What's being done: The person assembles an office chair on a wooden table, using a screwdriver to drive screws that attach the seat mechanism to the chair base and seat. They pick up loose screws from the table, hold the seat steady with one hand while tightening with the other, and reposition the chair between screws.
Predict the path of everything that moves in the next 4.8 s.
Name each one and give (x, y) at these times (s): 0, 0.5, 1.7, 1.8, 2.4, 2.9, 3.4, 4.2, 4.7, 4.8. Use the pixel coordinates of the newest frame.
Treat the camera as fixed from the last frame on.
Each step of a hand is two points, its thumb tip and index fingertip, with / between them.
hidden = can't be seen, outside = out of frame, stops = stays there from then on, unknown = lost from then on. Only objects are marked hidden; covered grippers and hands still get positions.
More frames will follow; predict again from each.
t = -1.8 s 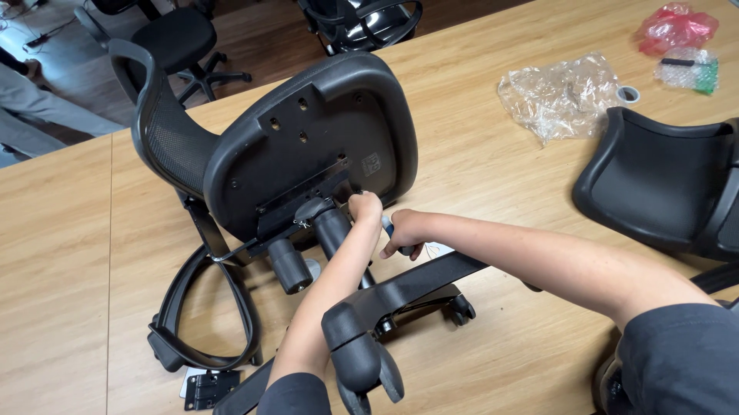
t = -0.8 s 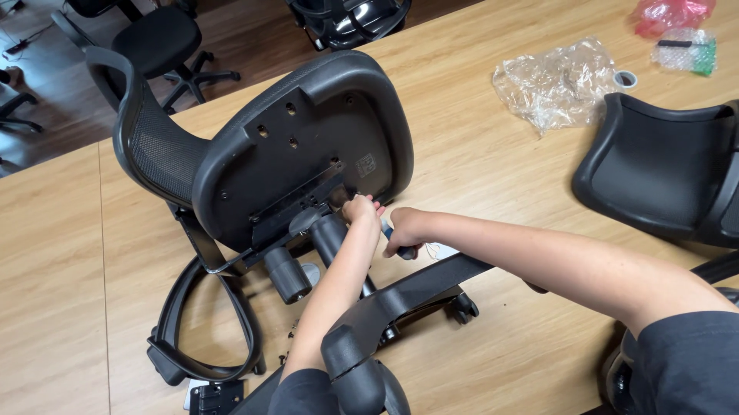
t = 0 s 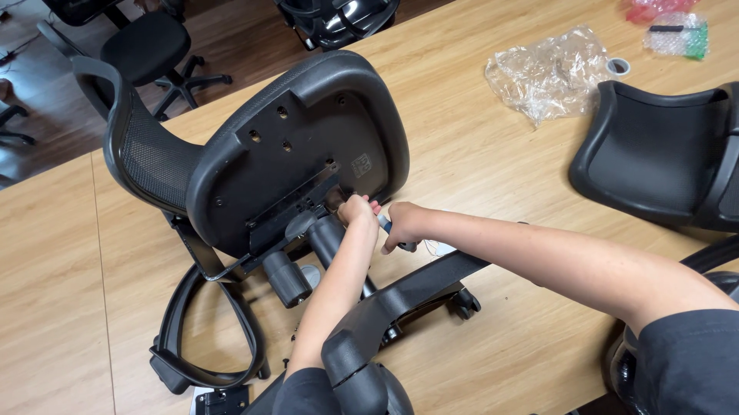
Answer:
black office chair with mesh back: (298, 207) (298, 207) (298, 207) (298, 207) (298, 207) (298, 207) (298, 207) (269, 235) (274, 228) (281, 229)
blue and grey screwdriver: (383, 222) (385, 225) (371, 295) (379, 344) outside (264, 405) (302, 414) (439, 249) (408, 249) (413, 258)
small black screw: hidden hidden (288, 261) (267, 293) (250, 348) hidden hidden hidden hidden hidden
left hand: (355, 198)/(358, 197) (355, 194)/(355, 197) (292, 264)/(297, 266) (268, 300)/(268, 299) (247, 354)/(249, 348) (277, 372)/(278, 364) (271, 382)/(263, 376) (245, 232)/(178, 230) (231, 208)/(191, 216) (241, 206)/(202, 213)
right hand: (386, 254)/(403, 238) (391, 259)/(403, 242) (385, 333)/(398, 327) (395, 395)/(403, 377) outside outside outside (432, 255)/(440, 256) (412, 266)/(418, 261) (416, 274)/(423, 267)

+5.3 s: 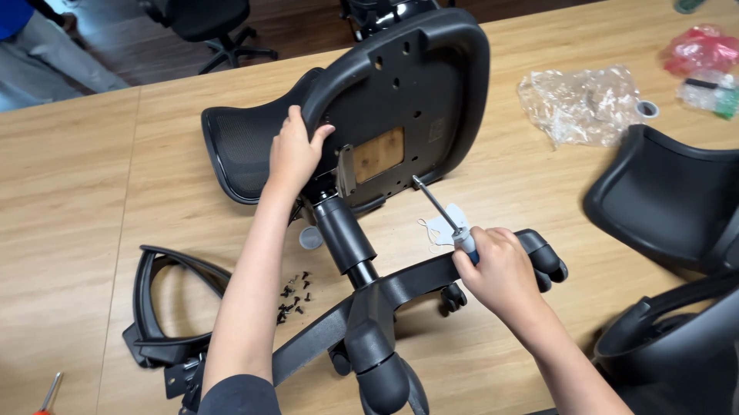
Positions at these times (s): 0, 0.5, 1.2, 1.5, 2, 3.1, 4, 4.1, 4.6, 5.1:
blue and grey screwdriver: (461, 236) (465, 232) (470, 341) (447, 295) (423, 237) (393, 218) stops
left hand: (332, 126)/(300, 114) (339, 125)/(309, 107) (325, 152)/(304, 113) (355, 180)/(352, 168) (364, 182)/(371, 178) (370, 131)/(319, 77) (374, 146)/(328, 84) (373, 142)/(326, 84) (373, 141)/(329, 84) (375, 141)/(332, 87)
right hand: (463, 250)/(471, 251) (463, 241)/(465, 242) (455, 346)/(462, 359) (448, 326)/(440, 313) (427, 235)/(419, 250) (397, 219)/(393, 231) (398, 218)/(394, 231) (398, 218)/(394, 231) (393, 218)/(392, 231) (388, 222)/(397, 224)

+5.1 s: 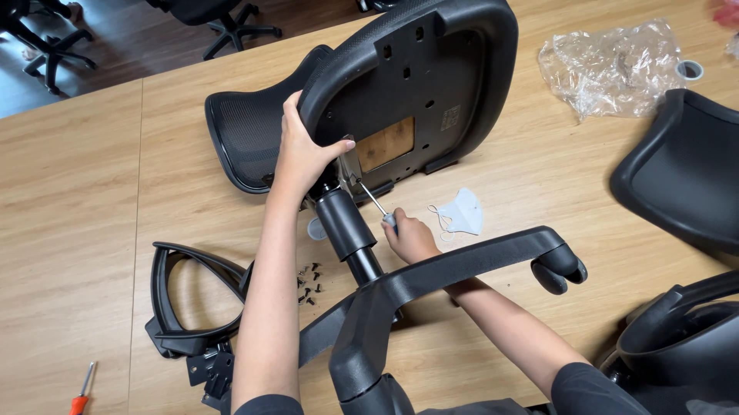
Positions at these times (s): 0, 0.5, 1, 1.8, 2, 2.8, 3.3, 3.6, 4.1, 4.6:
right hand: (382, 223)/(393, 224) (380, 219)/(384, 231) (382, 221)/(383, 231) (384, 220)/(386, 232) (378, 223)/(385, 233) (386, 218)/(382, 229) (380, 226)/(379, 234) (385, 217)/(383, 227) stops

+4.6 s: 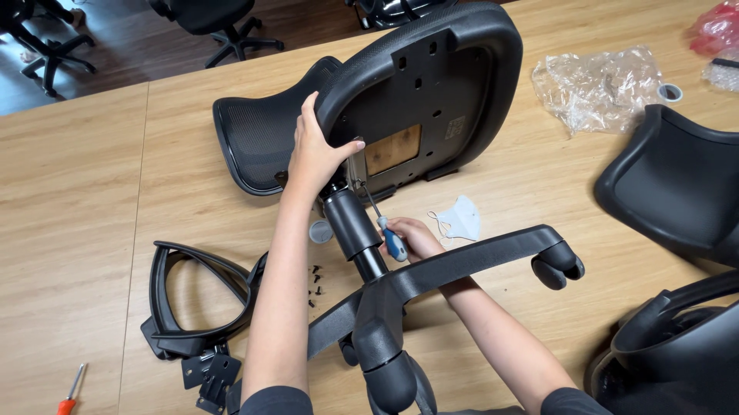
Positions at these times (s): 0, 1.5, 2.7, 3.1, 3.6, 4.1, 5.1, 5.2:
right hand: (387, 220)/(382, 227) (393, 223)/(393, 235) (384, 225)/(384, 235) (390, 220)/(389, 231) (385, 227)/(387, 231) (391, 224)/(395, 219) (394, 225)/(388, 229) (394, 224)/(391, 229)

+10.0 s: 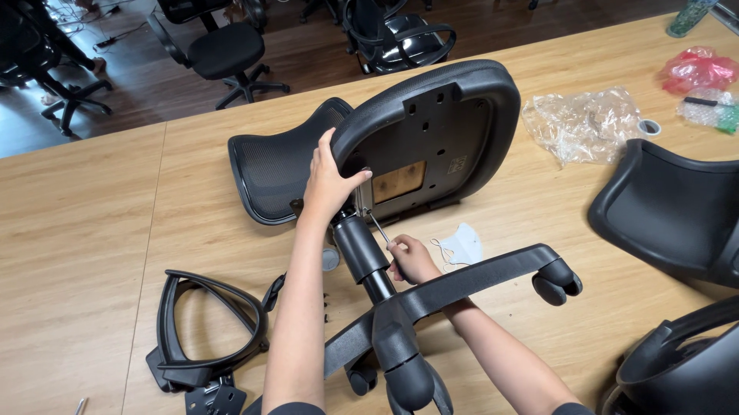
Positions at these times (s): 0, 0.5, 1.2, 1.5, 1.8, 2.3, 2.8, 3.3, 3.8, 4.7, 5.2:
black office chair with mesh back: (359, 201) (360, 203) (358, 202) (359, 204) (358, 204) (358, 204) (355, 203) (357, 201) (361, 194) (360, 188) (358, 184)
blue and grey screwdriver: (391, 244) (386, 250) (386, 250) (391, 249) (395, 248) (396, 251) (400, 253) (414, 231) (413, 239) (408, 243) hidden
left hand: (370, 175)/(330, 126) (370, 178)/(331, 128) (369, 176)/(329, 128) (356, 155)/(328, 132) (355, 156)/(329, 135) (349, 151)/(323, 138) (345, 149)/(319, 134) (346, 146)/(319, 131) (350, 142)/(324, 126) (345, 138)/(321, 115) (343, 146)/(324, 119)
right hand: (387, 245)/(385, 252) (389, 240)/(384, 251) (390, 243)/(383, 252) (384, 249)/(394, 253) (389, 251)/(402, 248) (389, 255)/(398, 253) (395, 257)/(399, 256) (399, 230)/(409, 243) (385, 244)/(374, 223) (379, 249)/(365, 238) (371, 255)/(355, 237)

